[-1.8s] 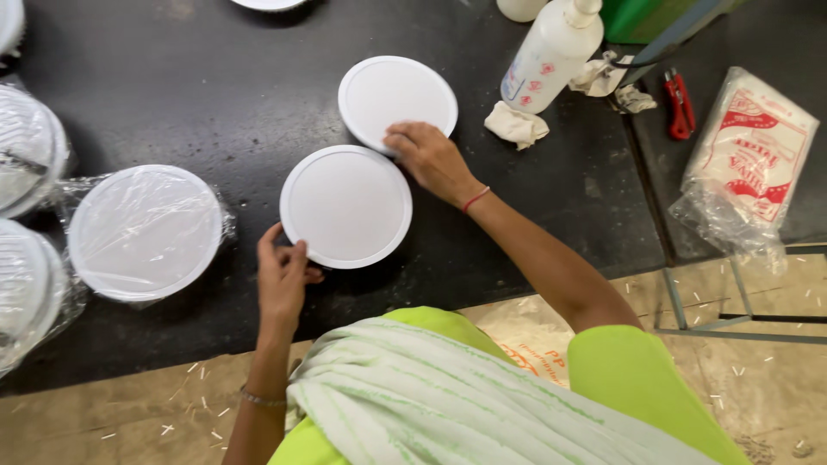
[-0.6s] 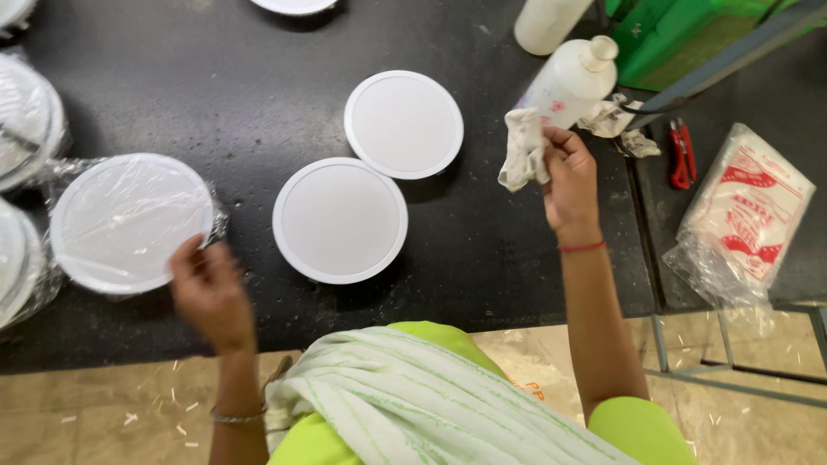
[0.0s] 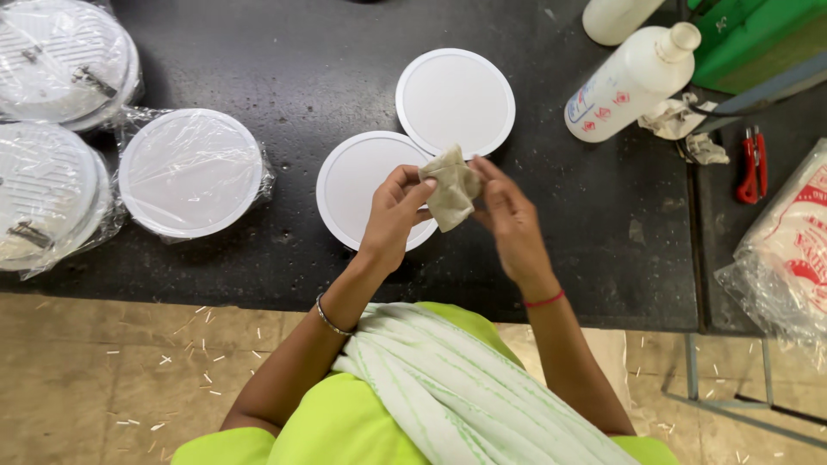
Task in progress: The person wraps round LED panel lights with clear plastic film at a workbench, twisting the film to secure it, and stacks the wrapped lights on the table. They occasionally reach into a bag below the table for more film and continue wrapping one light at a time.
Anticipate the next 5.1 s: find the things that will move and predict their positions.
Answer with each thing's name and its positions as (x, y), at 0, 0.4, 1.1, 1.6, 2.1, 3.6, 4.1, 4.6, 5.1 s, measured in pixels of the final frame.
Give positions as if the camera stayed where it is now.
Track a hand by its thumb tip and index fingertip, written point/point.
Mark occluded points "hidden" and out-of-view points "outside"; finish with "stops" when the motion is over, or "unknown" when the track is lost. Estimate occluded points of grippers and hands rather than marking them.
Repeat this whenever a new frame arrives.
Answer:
small off-white wiping cloth: (450, 189) (440, 204) (664, 22) (655, 87) hidden hidden (390, 166) (346, 206) (397, 163)
white bottle with red hazard symbols: (628, 84) (628, 84) (617, 83) (615, 86) (636, 16) (643, 69) (644, 80) stops
left hand: (428, 183)/(432, 180) (427, 195)/(429, 187) (344, 187)/(342, 171) (288, 203)/(290, 193) (281, 207)/(287, 199) (294, 201)/(295, 191) (329, 209)/(325, 183) (325, 227)/(323, 180) (325, 227)/(324, 180)
right hand: (497, 183)/(480, 161) (455, 201)/(442, 182) (672, 34)/(677, 25) (658, 32)/(671, 15) outside/(721, 1) outside/(723, 12) (400, 174)/(406, 144) (366, 215)/(335, 194) (395, 179)/(395, 147)

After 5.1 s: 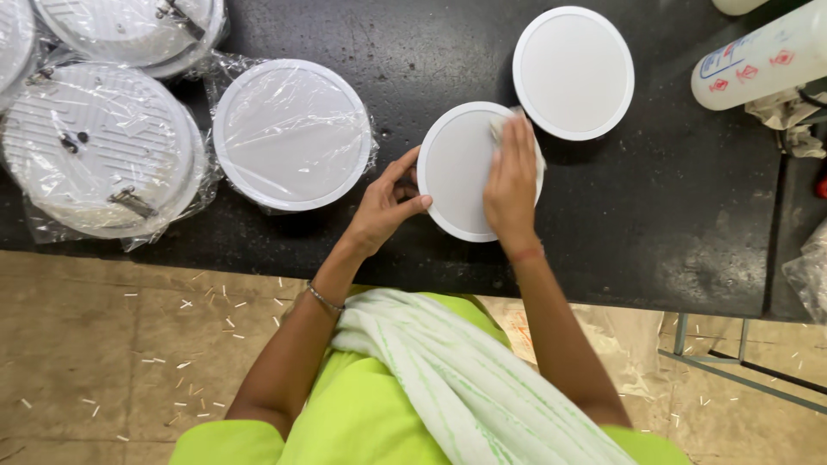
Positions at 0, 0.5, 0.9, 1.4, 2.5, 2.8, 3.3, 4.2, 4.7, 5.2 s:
round white LED panel light: (478, 172) (481, 172) (479, 173) (480, 173) (477, 178) (477, 178) (477, 178) (477, 178) (572, 176) (669, 153)
round white LED panel light: (572, 72) (572, 72) (572, 72) (572, 72) (571, 76) (572, 77) (572, 75) (644, 25) stops
small off-white wiping cloth: (512, 139) (507, 216) (443, 138) (459, 242) (628, 96) (578, 11) (623, 60) (590, 202) (685, 169) (676, 181)
left hand: (430, 205)/(425, 151) (421, 190)/(425, 153) (420, 191)/(420, 150) (421, 170)/(417, 126) (494, 85)/(500, 60) (495, 78)/(501, 55) (495, 80)/(503, 49) (480, 74)/(470, 66) (509, 139)/(505, 135) outside
right hand: (499, 155)/(505, 120) (506, 229)/(489, 209) (471, 166)/(452, 136) (493, 249)/(470, 234) (610, 111)/(619, 72) (571, 49)/(562, 19) (625, 91)/(609, 69) (600, 216)/(599, 202) (688, 178)/(703, 159) (683, 191)/(696, 171)

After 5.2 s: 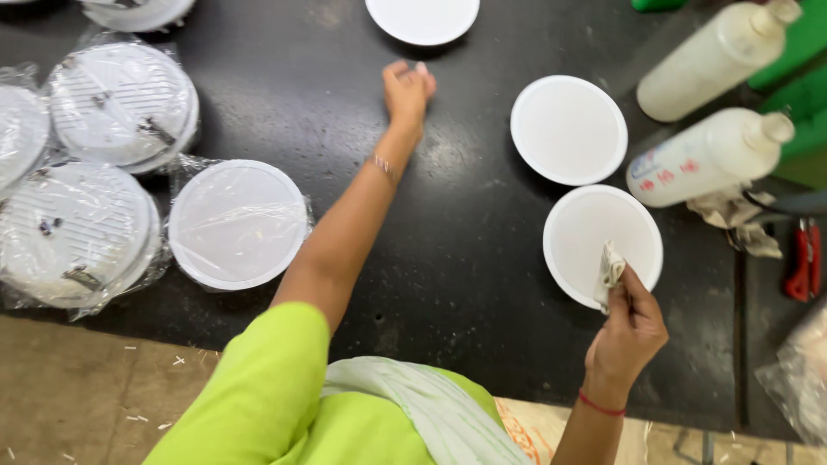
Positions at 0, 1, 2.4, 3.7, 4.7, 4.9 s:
round white LED panel light: (421, 14) (402, 218) (397, 221) (408, 218) (418, 199) (435, 159)
small off-white wiping cloth: (609, 274) (404, 234) (391, 156) (423, 198) (379, 302) (398, 327)
left hand: (427, 64)/(410, 59) (376, 249)/(362, 209) (380, 244)/(369, 201) (371, 243)/(364, 203) (382, 222)/(375, 184) (408, 194)/(395, 160)
right hand: (616, 284)/(627, 266) (417, 264)/(395, 236) (402, 185)/(376, 165) (427, 228)/(405, 207) (396, 321)/(381, 297) (408, 339)/(408, 313)

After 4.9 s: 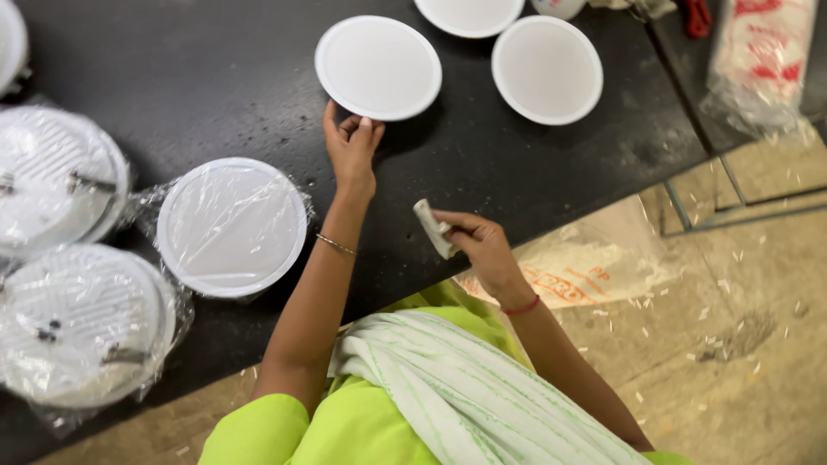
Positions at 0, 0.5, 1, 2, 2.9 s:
small off-white wiping cloth: (434, 229) (487, 140) stops
white sack with orange print: (575, 265) (575, 265) (591, 251) (609, 314) (645, 261)
left hand: (368, 122)/(336, 101) (375, 165)/(357, 143) (425, 203)/(415, 184) (582, 278)/(605, 273) (654, 184)/(634, 157)
right hand: (447, 234)/(434, 214) (543, 150)/(543, 133) (626, 231)/(626, 228) (555, 307)/(553, 304) (776, 248)/(787, 254)

